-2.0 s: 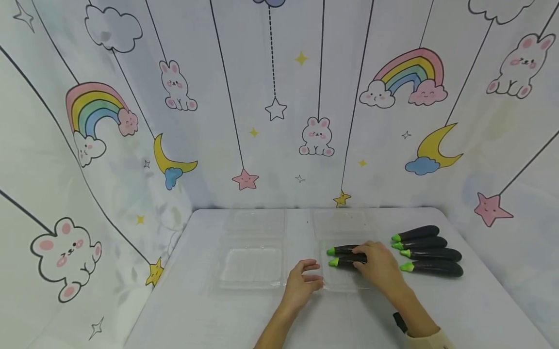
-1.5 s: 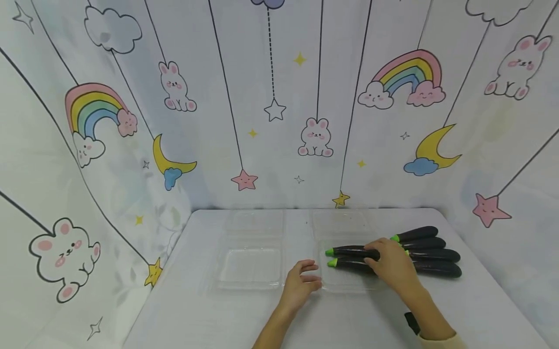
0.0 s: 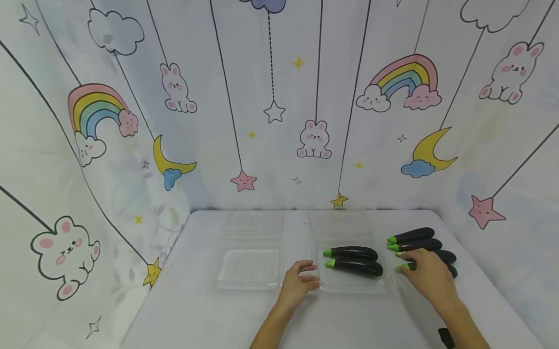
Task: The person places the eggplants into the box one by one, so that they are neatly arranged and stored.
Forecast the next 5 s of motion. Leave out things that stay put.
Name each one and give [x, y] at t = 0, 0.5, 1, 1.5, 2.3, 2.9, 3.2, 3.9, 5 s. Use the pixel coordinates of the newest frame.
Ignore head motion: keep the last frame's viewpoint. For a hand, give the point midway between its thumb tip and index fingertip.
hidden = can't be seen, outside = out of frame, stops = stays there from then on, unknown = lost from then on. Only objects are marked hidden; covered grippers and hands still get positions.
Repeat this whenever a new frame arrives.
right hand: [405, 265] [412, 270] [418, 271] [419, 273] [419, 272] [419, 271] [420, 271] [423, 269] [416, 262]

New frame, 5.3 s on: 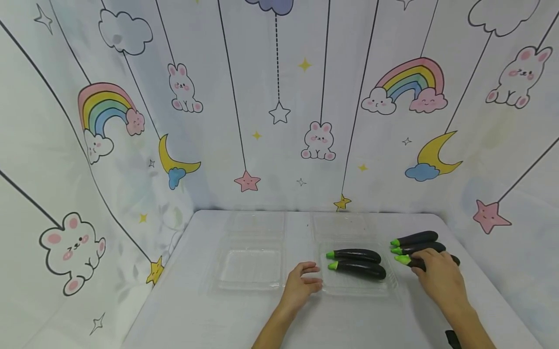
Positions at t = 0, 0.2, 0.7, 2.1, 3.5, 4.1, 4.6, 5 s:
dark purple eggplant with green stem: [422, 264] [419, 263] [413, 261] [387, 258] [367, 258] [358, 269] [356, 275] [356, 278]
right hand: [418, 265] [416, 264] [408, 262] [382, 258] [361, 258] [353, 269] [350, 278] [351, 281]

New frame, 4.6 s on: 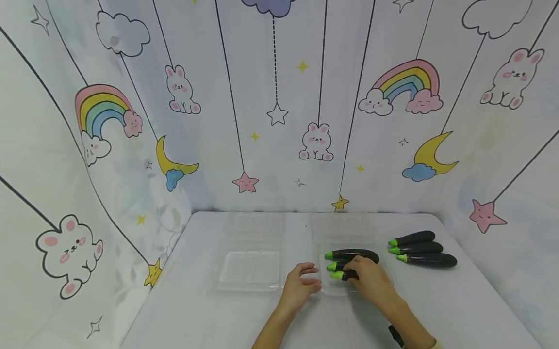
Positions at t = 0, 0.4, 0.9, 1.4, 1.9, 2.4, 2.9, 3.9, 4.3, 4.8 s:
left hand: [319, 277] [320, 277] [319, 277] [319, 275] [319, 267] [316, 249] [314, 238] stops
right hand: [349, 278] [349, 281] [350, 281] [351, 279] [360, 259] [377, 238] [384, 236] [380, 239] stops

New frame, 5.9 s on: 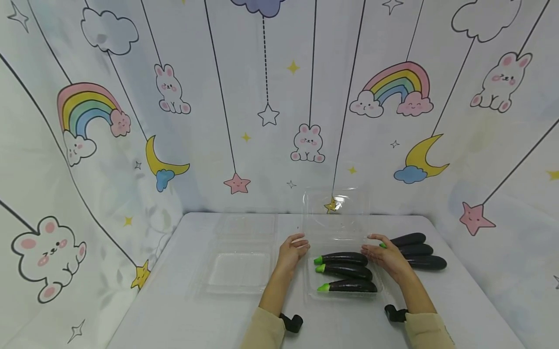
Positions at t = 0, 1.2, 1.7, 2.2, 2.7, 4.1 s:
clear plastic clamshell box: [341, 262] [343, 266] [343, 266] [343, 267] [343, 268] [345, 272]
left hand: [307, 242] [305, 248] [306, 250] [306, 250] [306, 247] [307, 282]
right hand: [372, 242] [369, 245] [374, 242] [378, 244] [385, 254] [391, 287]

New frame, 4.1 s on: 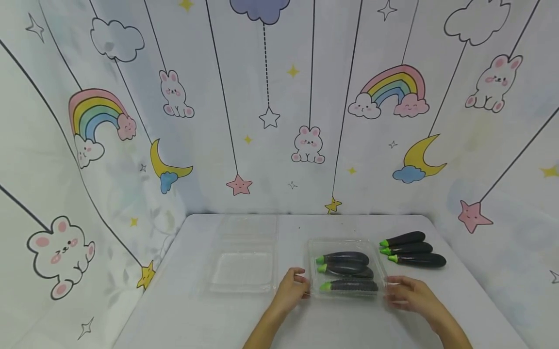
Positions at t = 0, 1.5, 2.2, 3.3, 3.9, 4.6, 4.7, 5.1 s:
dark purple eggplant with green stem: [350, 286] [350, 286] [348, 278] [348, 255] [348, 250] stops
dark purple eggplant with green stem: [347, 270] [346, 272] [346, 265] [345, 245] [346, 239] stops
dark purple eggplant with green stem: [343, 257] [343, 259] [341, 253] [343, 234] [343, 229] stops
clear plastic clamshell box: [346, 269] [346, 271] [345, 264] [345, 242] stops
left hand: [309, 279] [313, 291] [314, 282] [313, 256] [314, 250] [290, 252] [281, 251] [239, 244]
right hand: [391, 284] [390, 295] [389, 283] [384, 261] [385, 257] [403, 258] [405, 260] [414, 262]

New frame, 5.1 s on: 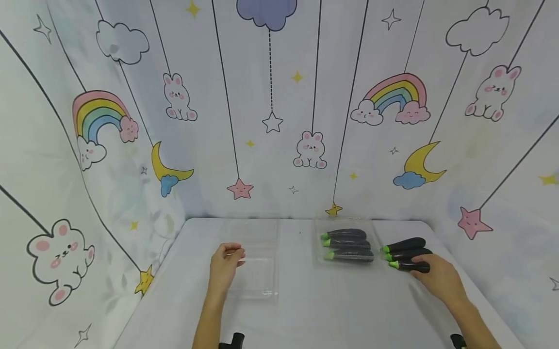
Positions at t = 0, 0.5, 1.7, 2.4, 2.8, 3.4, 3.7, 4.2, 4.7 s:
dark purple eggplant with green stem: [417, 266] [416, 265] [417, 267] [419, 260] [419, 253] [409, 245] [400, 243] [378, 238] [359, 236]
clear plastic clamshell box: [245, 268] [245, 268] [245, 268] [245, 268] [247, 269] [250, 269] [251, 270] [254, 270] [257, 271]
left hand: [241, 248] [198, 256] [207, 267] [207, 266] [209, 267] [211, 268] [213, 267] [217, 268] [222, 267]
right hand: [416, 268] [419, 268] [424, 269] [426, 265] [426, 258] [416, 249] [406, 246] [383, 242] [364, 241]

